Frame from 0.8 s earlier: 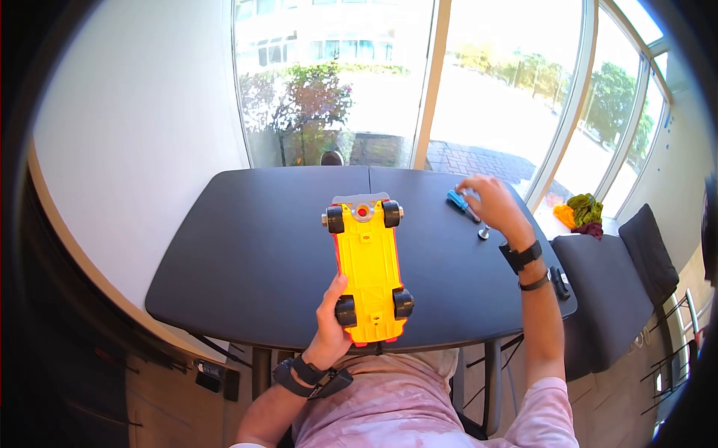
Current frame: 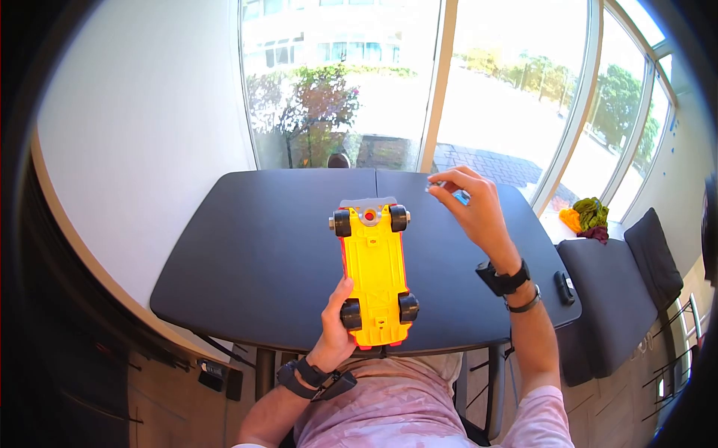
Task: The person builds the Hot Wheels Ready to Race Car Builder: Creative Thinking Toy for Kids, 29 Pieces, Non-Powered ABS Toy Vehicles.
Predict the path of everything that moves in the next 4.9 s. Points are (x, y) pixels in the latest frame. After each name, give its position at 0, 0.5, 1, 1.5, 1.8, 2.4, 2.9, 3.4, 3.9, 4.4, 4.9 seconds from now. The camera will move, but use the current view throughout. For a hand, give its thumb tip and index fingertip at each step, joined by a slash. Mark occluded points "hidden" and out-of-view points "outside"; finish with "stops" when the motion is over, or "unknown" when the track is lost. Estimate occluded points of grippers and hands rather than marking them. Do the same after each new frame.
red and yellow toy car: (374, 276) (374, 275) (373, 275) (373, 275) (373, 276) (375, 274) (375, 275) (375, 275) (374, 275) (379, 272) (388, 271)
gray plastic screw: (435, 186) (368, 210) (368, 215) (366, 215) (367, 215) (372, 215) (372, 216) (373, 216) (370, 215) (378, 219) hidden
left hand: (346, 277)/(377, 265) (346, 279)/(380, 270) (344, 279)/(376, 270) (345, 280)/(378, 270) (344, 279)/(377, 269) (345, 281)/(373, 271) (345, 281)/(375, 270) (344, 281)/(376, 270) (344, 280)/(379, 268) (350, 286)/(372, 270) (342, 274)/(358, 255)
right hand: (434, 193)/(433, 182) (374, 214)/(370, 199) (377, 226)/(376, 205) (382, 227)/(382, 208) (385, 227)/(379, 201) (376, 227)/(378, 209) (375, 225)/(379, 208) (386, 216)/(381, 189) (425, 213)/(410, 225) (397, 286)/(393, 264) (420, 280)/(419, 257)

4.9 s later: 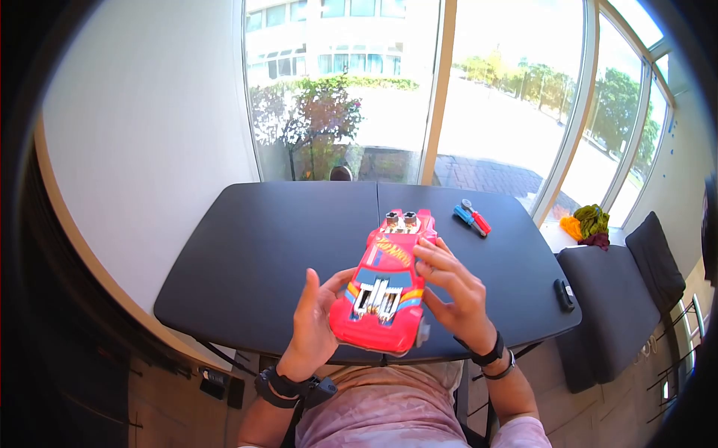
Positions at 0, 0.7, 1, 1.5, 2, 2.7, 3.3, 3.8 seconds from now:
red and yellow toy car: (387, 280) (384, 252) (386, 232) (382, 245) stops
left hand: (344, 283)/(359, 265) (367, 292)/(353, 250) (364, 266)/(357, 228) (367, 259)/(368, 249) (366, 261)/(367, 252) (367, 262)/(346, 245) (319, 309)/(309, 291) (300, 304)/(293, 290)
right hand: (419, 289)/(417, 267) (404, 301)/(408, 266) (410, 275)/(411, 244) (397, 266)/(400, 256) (398, 267)/(399, 259) (401, 271)/(407, 259) (519, 263)/(529, 252) (552, 287)/(562, 279)

